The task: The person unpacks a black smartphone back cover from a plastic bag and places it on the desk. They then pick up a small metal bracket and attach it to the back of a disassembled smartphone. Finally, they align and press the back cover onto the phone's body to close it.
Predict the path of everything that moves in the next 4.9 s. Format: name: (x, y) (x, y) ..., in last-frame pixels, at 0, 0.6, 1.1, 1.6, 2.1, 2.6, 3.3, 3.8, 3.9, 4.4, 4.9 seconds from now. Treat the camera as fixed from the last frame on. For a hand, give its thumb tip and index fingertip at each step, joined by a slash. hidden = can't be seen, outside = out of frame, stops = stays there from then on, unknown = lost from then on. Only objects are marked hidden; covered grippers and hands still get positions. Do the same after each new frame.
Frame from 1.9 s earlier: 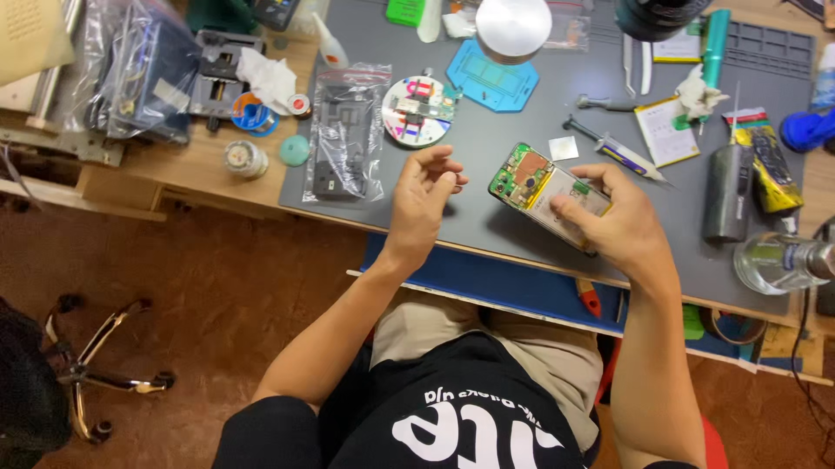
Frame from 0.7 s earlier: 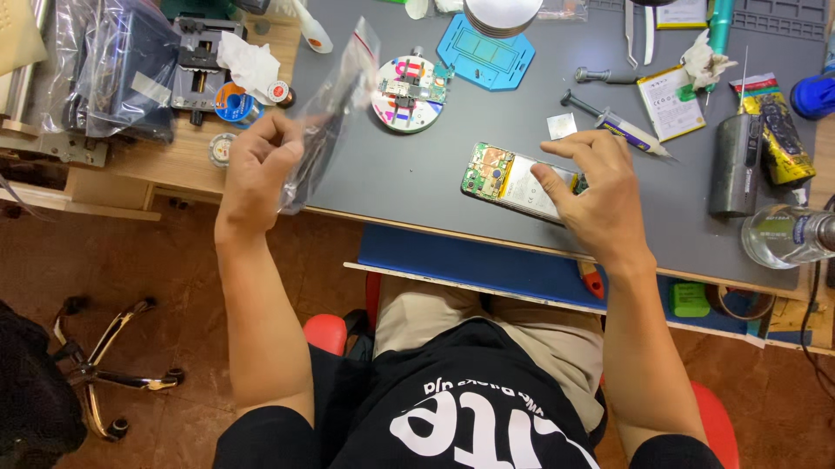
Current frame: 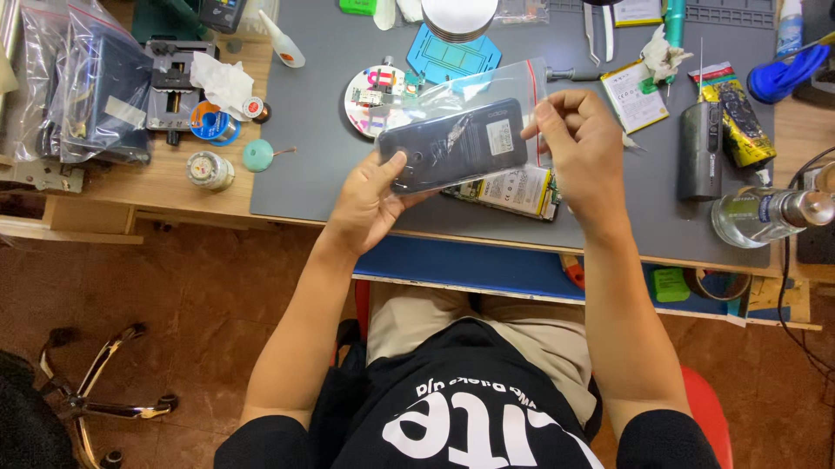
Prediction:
clear zip bag with dark back cover: (459, 134) (460, 139) (462, 136) (458, 141) (454, 142) (433, 140) (387, 128) (322, 86) (321, 89) (310, 86) (303, 99)
black plastic phone frame: hidden hidden (505, 129) (523, 126) (505, 124) (528, 116) (549, 114) (544, 127) stops
left hand: (400, 150)/(414, 142) (383, 143)/(407, 131) (398, 157)/(399, 126) (400, 163)/(398, 144) (401, 163)/(405, 148) (386, 155)/(386, 138) (340, 146)/(345, 125) (286, 124)/(275, 107) (291, 127)/(281, 112) (288, 131)/(267, 106) (294, 142)/(270, 130)
right hand: (542, 101)/(542, 109) (527, 125)/(527, 124) (530, 124)/(542, 114) (582, 93)/(561, 103) (557, 103)/(554, 94) (580, 98)/(568, 82) (611, 103)/(604, 93) (544, 131)/(536, 124) (516, 139)/(508, 125) (502, 145)/(504, 128) (505, 146)/(502, 120)

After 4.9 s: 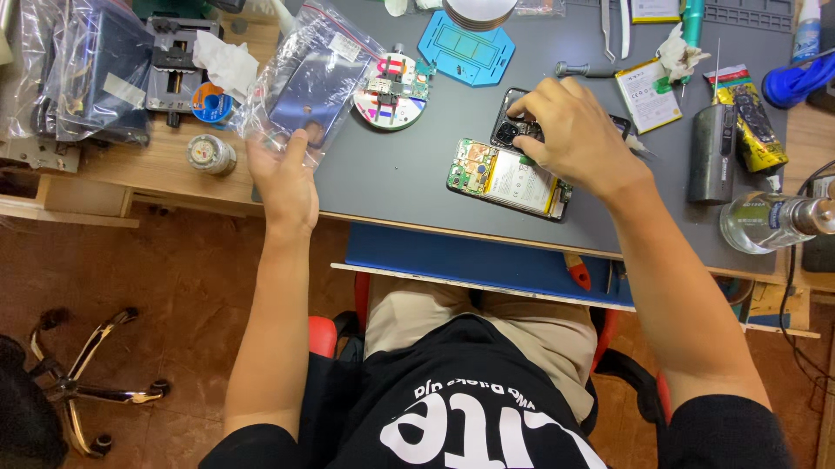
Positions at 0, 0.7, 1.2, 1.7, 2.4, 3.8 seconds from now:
small black and metal speaker bracket: hidden hidden hidden (523, 135) hidden (494, 126)
small square camera lens cover: (506, 133) (506, 135) (457, 125) stops
small SIM card tray: hidden hidden (468, 135) (465, 132) (461, 129) (458, 121)
left hand: (301, 130)/(277, 116) (279, 141)/(283, 182) (376, 163)/(379, 160) (478, 145)/(488, 127) (454, 132)/(446, 134) (428, 134)/(433, 116)
right hand: (518, 143)/(515, 116) (520, 139)/(514, 127) (470, 119)/(461, 115) (536, 149)/(536, 128) (520, 140)/(520, 139) (507, 124)/(496, 122)

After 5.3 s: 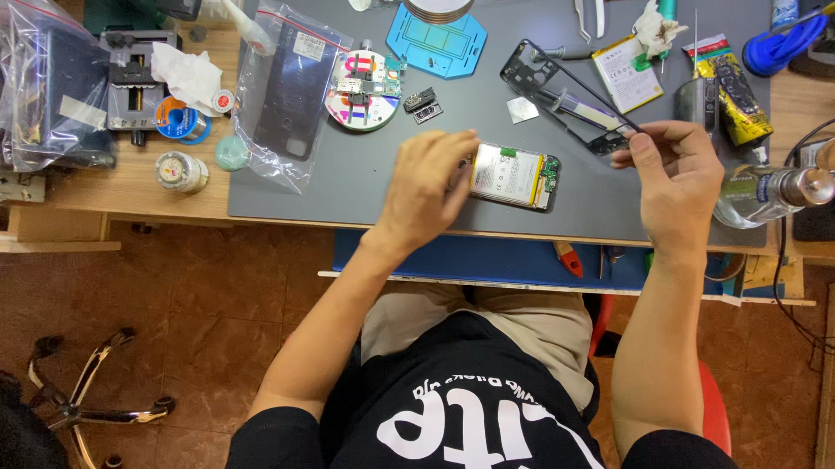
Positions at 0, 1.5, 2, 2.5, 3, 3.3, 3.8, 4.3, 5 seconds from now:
black plastic phone frame: (571, 102) (550, 134) (555, 132) (565, 127) (552, 125) stops
small black and metal speaker bracket: (419, 99) (419, 99) (419, 99) (422, 100) (425, 102) (424, 98) (452, 115) stops
left hand: (468, 169)/(477, 144) (489, 176)/(490, 146) (463, 133)/(464, 129) (459, 122)/(449, 130) (426, 114)/(420, 98) (423, 112)/(412, 103) (452, 126)/(456, 105) (453, 122)/(447, 114) (457, 120)/(446, 122)
right hand: (637, 133)/(643, 128) (606, 178)/(615, 175) (613, 171)/(621, 166) (625, 165)/(632, 162) (602, 169)/(609, 160) (589, 169)/(595, 150) (490, 121)/(493, 104) (461, 113)/(456, 112) (469, 115)/(466, 115)

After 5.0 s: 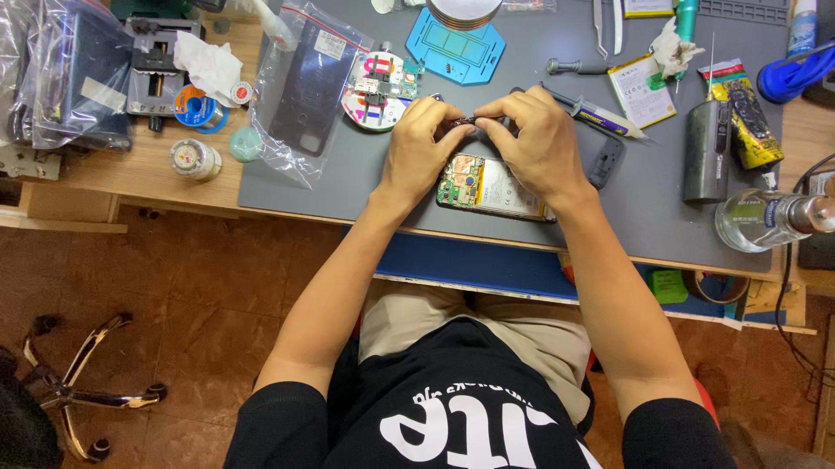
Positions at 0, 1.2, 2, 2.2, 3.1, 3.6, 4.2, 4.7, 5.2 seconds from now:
small black and metal speaker bracket: (466, 121) (481, 110) (515, 116) (506, 130) (553, 179) (559, 196) stops
left hand: (471, 126)/(460, 127) (462, 124)/(465, 115) (436, 104)/(449, 88) (492, 139)/(492, 118) (536, 189)/(539, 172) (529, 210)/(530, 206) (525, 218)/(529, 207) (556, 243)/(556, 202) (552, 240)/(555, 203)
right hand: (482, 121)/(480, 121) (497, 113)/(494, 103) (541, 118)/(530, 108) (525, 129)/(518, 121) (568, 167)/(565, 158) (564, 182)/(557, 177) (555, 208)/(561, 185) (608, 172)/(620, 137) (597, 176)/(595, 169)

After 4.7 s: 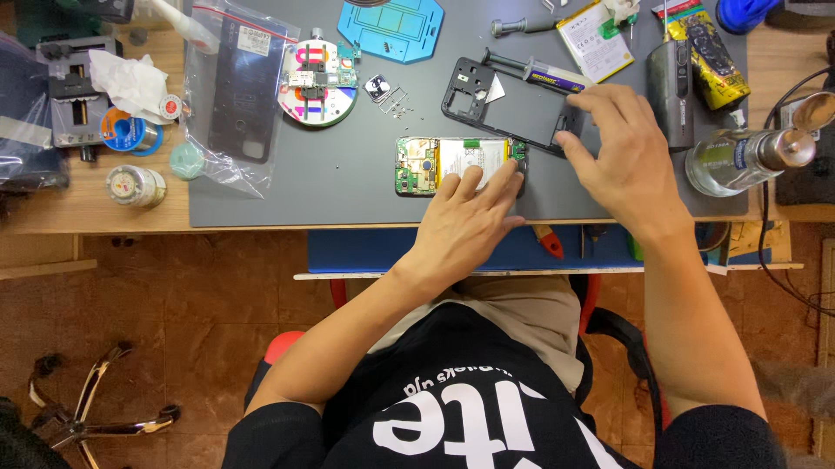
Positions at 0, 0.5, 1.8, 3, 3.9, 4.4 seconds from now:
black plastic phone frame: (513, 107) (516, 108) (515, 101) (460, 169) stops
left hand: (523, 218)/(516, 176) (519, 216)/(515, 177) (389, 118)/(404, 102) (414, 209)/(409, 132) (415, 204)/(419, 138) (437, 201)/(433, 134)
right hand: (565, 137)/(573, 98) (555, 142)/(552, 135) (565, 154)/(561, 144) (508, 199)/(510, 195) (509, 196)/(508, 136) (492, 194)/(494, 142)

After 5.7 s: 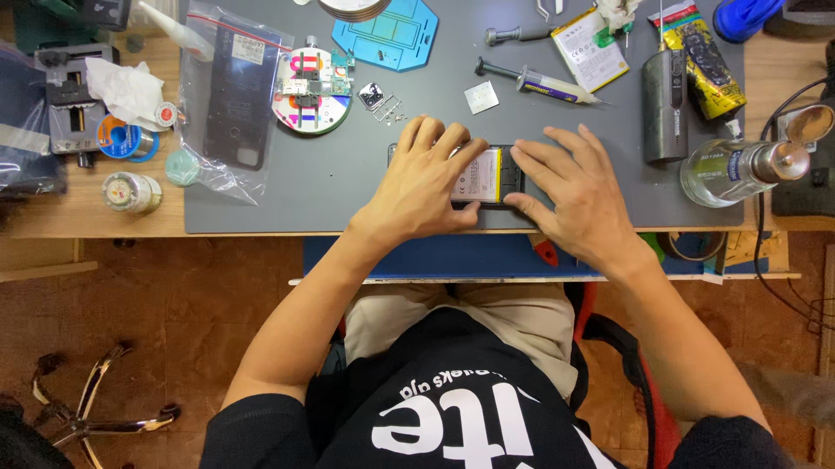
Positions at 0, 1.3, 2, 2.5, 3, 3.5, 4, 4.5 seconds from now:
disassembled smartphone body: (467, 175) (459, 174) (448, 175) (426, 181) (427, 180) (446, 174) (458, 174) (460, 175)
black plastic phone frame: (467, 175) (459, 174) (449, 175) (428, 181) (428, 179) (447, 174) (459, 174) (460, 175)
left hand: (472, 206)/(480, 148) (454, 217)/(440, 111) (405, 208)/(399, 132) (403, 206)/(397, 139) (404, 207)/(393, 134) (412, 218)/(409, 147) (443, 212)/(435, 138) (451, 206)/(442, 146)
right hand: (505, 194)/(514, 150) (474, 211)/(477, 150) (477, 208)/(475, 149) (415, 203)/(406, 153) (406, 207)/(406, 147) (448, 211)/(455, 138) (476, 204)/(483, 141) (469, 202)/(481, 145)

